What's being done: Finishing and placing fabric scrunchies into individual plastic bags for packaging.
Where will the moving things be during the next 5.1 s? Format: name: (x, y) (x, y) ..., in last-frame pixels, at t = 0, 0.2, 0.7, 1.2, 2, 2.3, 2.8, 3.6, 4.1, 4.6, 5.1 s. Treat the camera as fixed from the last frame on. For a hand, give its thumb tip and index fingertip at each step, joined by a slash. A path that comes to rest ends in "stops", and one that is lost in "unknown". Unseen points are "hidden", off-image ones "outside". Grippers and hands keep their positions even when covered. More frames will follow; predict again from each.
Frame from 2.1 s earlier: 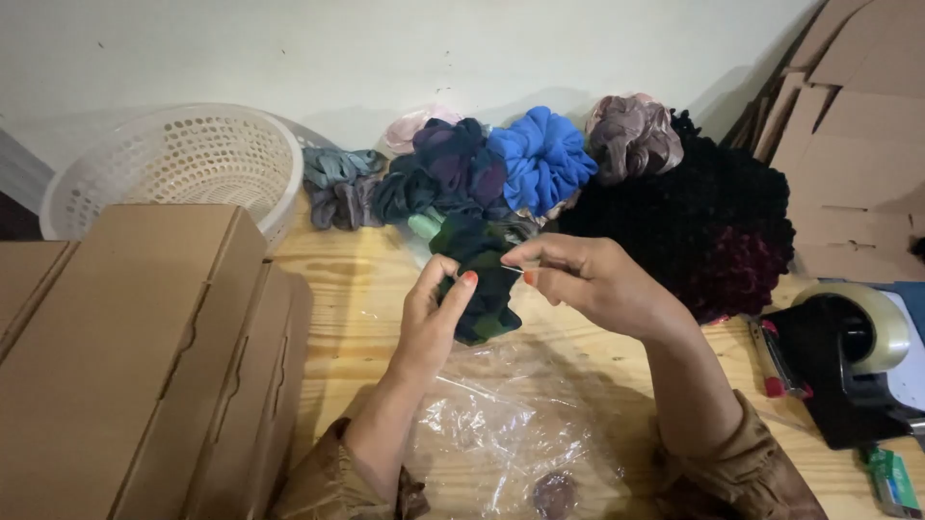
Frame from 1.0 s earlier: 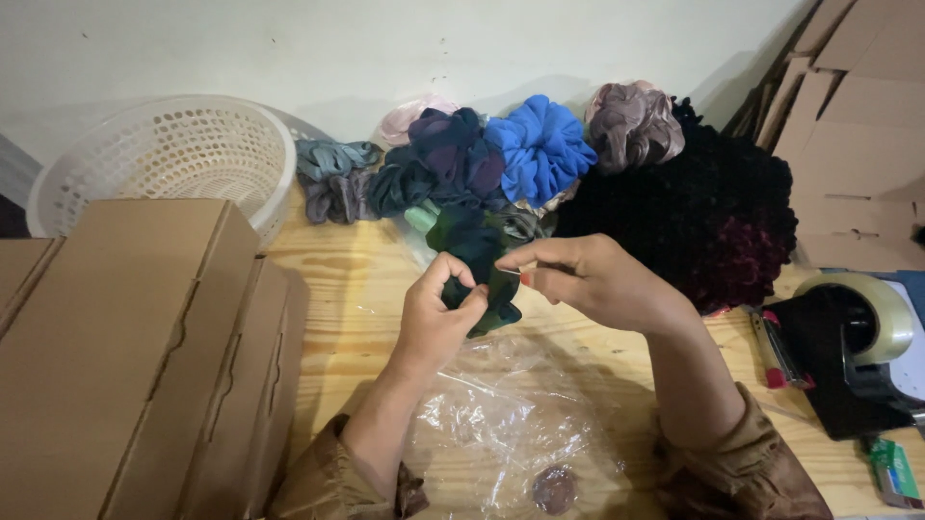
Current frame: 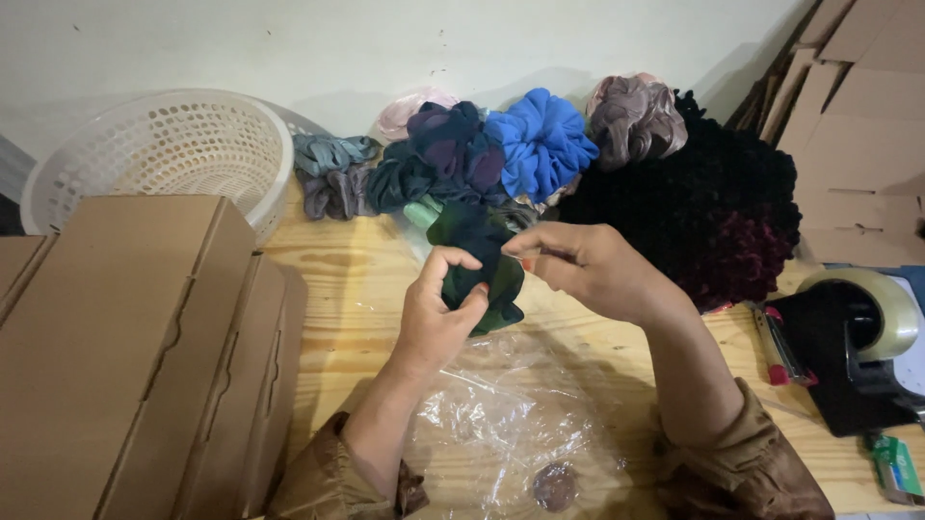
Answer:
dark green and navy scrunchie: (478, 266) (481, 270) (462, 271) (454, 269) (571, 285) (584, 320) (626, 284) (554, 324) (630, 312) (639, 313) (571, 337)
clear plastic bag: (499, 422) (499, 422) (499, 422) (499, 422) (499, 422) (492, 426) (473, 424) (465, 489) (449, 309) (474, 306) (488, 375)
black thread snips: (519, 259) (517, 259) (546, 247) (543, 281) hidden hidden hidden hidden (549, 309) hidden hidden
left hand: (488, 294)/(477, 270) (489, 297)/(480, 285) (424, 243)/(428, 249) (388, 229)/(418, 237) (467, 386)/(469, 324) (446, 378)/(439, 370) (424, 346)/(423, 345) outside/(443, 452) (404, 330)/(431, 310) (442, 309)/(451, 286) (469, 345)/(476, 330)
right hand: (536, 257)/(504, 245) (537, 260)/(503, 245) (544, 249)/(526, 242) (540, 295)/(530, 280) (568, 289)/(571, 246) (570, 319)/(572, 285) (617, 286)/(611, 260) (550, 316)/(538, 301) (604, 353)/(577, 321) (608, 403)/(569, 360) (546, 319)/(509, 283)

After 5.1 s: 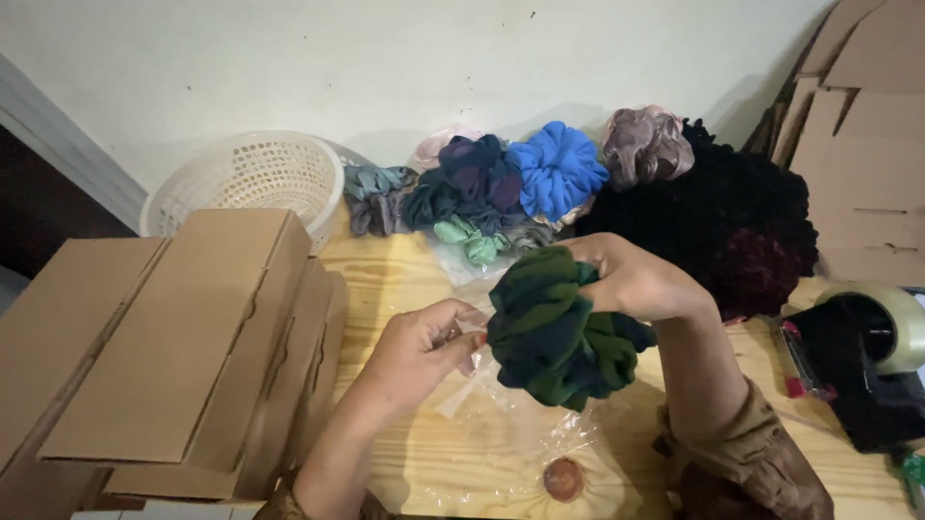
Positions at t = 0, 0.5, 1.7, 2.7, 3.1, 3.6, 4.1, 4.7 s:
dark green and navy scrunchie: (564, 328) (563, 306) (524, 321) (541, 308) (542, 309) (547, 319) (536, 335) (537, 322)
clear plastic bag: (488, 354) (464, 342) (470, 317) (473, 369) (466, 301) (467, 315) (466, 316) (450, 318)
left hand: (480, 338)/(487, 326) (439, 309)/(446, 311) (447, 325)/(449, 332) (446, 333)/(455, 304) (414, 320)/(427, 311) (443, 361)/(465, 349) (449, 343)/(445, 356) (422, 313)/(427, 315)
right hand: (541, 311)/(513, 282) (541, 282)/(523, 262) (502, 302)/(491, 284) (523, 293)/(508, 268) (522, 293)/(506, 262) (518, 305)/(519, 294) (544, 302)/(536, 305) (549, 299)/(520, 251)

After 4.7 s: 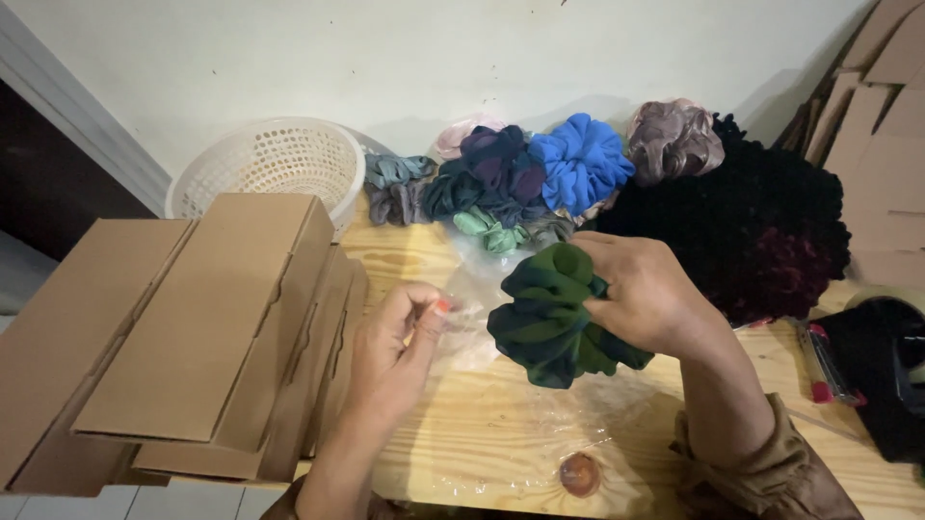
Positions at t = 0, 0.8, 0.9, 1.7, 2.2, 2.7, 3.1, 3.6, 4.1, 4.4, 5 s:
dark green and navy scrunchie: (561, 318) (647, 237) (637, 240) (597, 260) (578, 276) (553, 319) (561, 374) (576, 399) (577, 381) (569, 369) (514, 264)
clear plastic bag: (474, 311) (495, 314) (495, 314) (491, 306) (473, 291) (476, 284) (498, 281) (523, 290) (514, 285) (518, 281) (487, 285)
left hand: (447, 305)/(452, 307) (414, 272)/(394, 249) (482, 307)/(467, 286) (551, 344)/(533, 344) (454, 293)/(416, 245) (466, 279)/(470, 278) (508, 304)/(479, 317) (499, 314)/(480, 321) (493, 318)/(496, 316) (500, 303)/(487, 257) (474, 321)/(476, 256)
right hand: (573, 295)/(545, 245) (635, 214)/(655, 204) (626, 217)/(649, 213) (593, 227)/(585, 210) (551, 256)/(557, 231) (530, 305)/(513, 273) (537, 353)/(499, 290) (550, 378)/(499, 332) (560, 359)/(517, 301) (552, 352)/(522, 300) (537, 256)/(541, 224)

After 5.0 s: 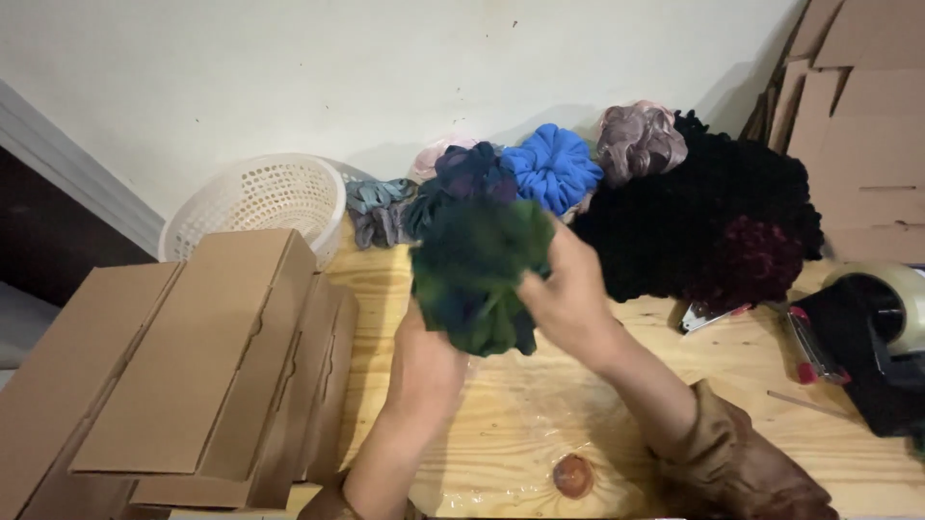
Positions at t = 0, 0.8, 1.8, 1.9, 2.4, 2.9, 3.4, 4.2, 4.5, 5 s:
dark green and navy scrunchie: (480, 274) (494, 289) (510, 308) (507, 306) (475, 293) (502, 344) (508, 330) (486, 344) stops
clear plastic bag: (442, 296) (380, 306) (455, 276) (449, 280) (457, 282) (498, 316) (508, 305) (493, 318) stops
left hand: (453, 333)/(449, 269) (460, 321)/(470, 262) (474, 323)/(498, 264) (497, 325)/(519, 269) (476, 300)/(491, 242) (472, 315)/(436, 234) (501, 340)/(500, 290) (499, 346)/(501, 298) (504, 349)/(505, 300) (491, 335)/(494, 290)
right hand: (502, 265)/(501, 234) (499, 299)/(487, 248) (493, 298)/(492, 263) (492, 295)/(488, 251) (482, 346)/(462, 286) (515, 297)/(495, 309) (527, 307)/(512, 281) (532, 272)/(520, 253) (519, 299)/(514, 296) (538, 291)/(535, 284)

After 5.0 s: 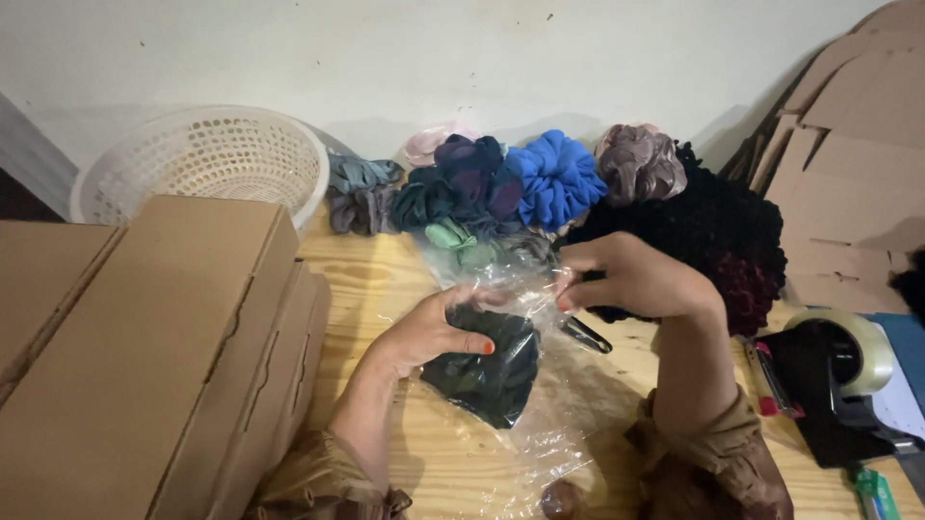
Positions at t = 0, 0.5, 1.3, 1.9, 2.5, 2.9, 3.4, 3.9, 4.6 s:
dark green and navy scrunchie: (484, 364) (482, 354) (501, 335) (513, 337) (519, 340) (506, 335) (503, 280) (499, 293) (532, 334)
clear plastic bag: (491, 335) (491, 318) (517, 307) (510, 305) (520, 317) (507, 323) (503, 280) (499, 292) (528, 332)
left hand: (496, 350)/(496, 299) (490, 343)/(485, 289) (515, 341)/(490, 271) (487, 302)/(480, 279) (468, 295)/(479, 288) (458, 291)/(451, 296) (419, 263)/(461, 251) (484, 294)/(470, 263) (498, 308)/(478, 270)
right hand: (556, 309)/(552, 300) (562, 285)/(557, 272) (573, 237)/(571, 192) (507, 300)/(503, 274) (518, 292)/(514, 280) (549, 330)/(517, 297) (537, 275)/(529, 274) (524, 283)/(521, 283) (523, 332)/(512, 317)

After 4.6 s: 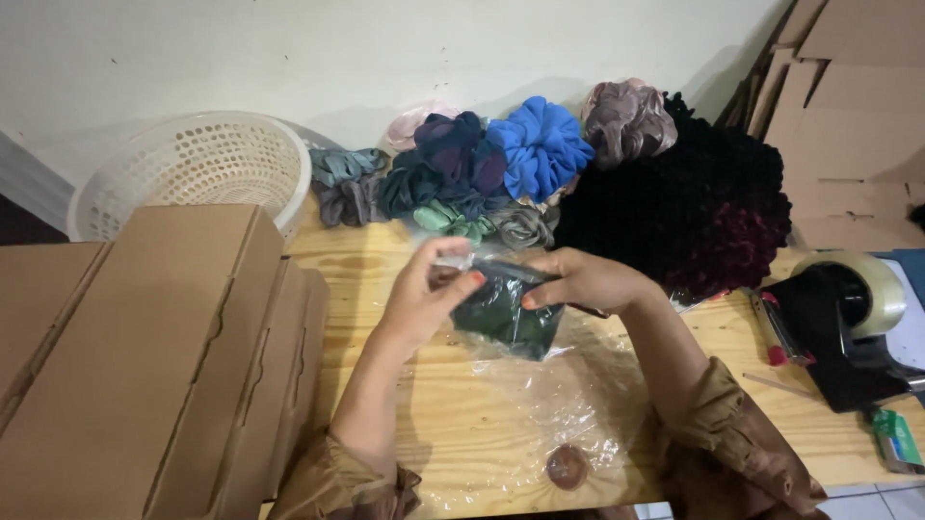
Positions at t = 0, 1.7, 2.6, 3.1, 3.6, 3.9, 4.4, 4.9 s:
dark green and navy scrunchie: (507, 305) (177, 175) (198, 193) (300, 179) stops
clear plastic bag: (503, 303) (177, 175) (198, 193) (300, 179) stops
black thread snips: (590, 311) (590, 311) (590, 311) (590, 311) (590, 311) (590, 311) (554, 291) (554, 272)
mint green satin scrunchie: (452, 220) (452, 220) (452, 220) (477, 230) (521, 245) (522, 291) (453, 261) (441, 274)
left hand: (486, 284)/(464, 248) (412, 409)/(406, 389) unknown
right hand: (515, 305)/(504, 291) (214, 187)/(237, 185) (230, 199)/(234, 184) (500, 227)/(495, 242) (554, 222)/(573, 242) (557, 256)/(548, 265) (562, 307)/(562, 285) (539, 279)/(546, 274)

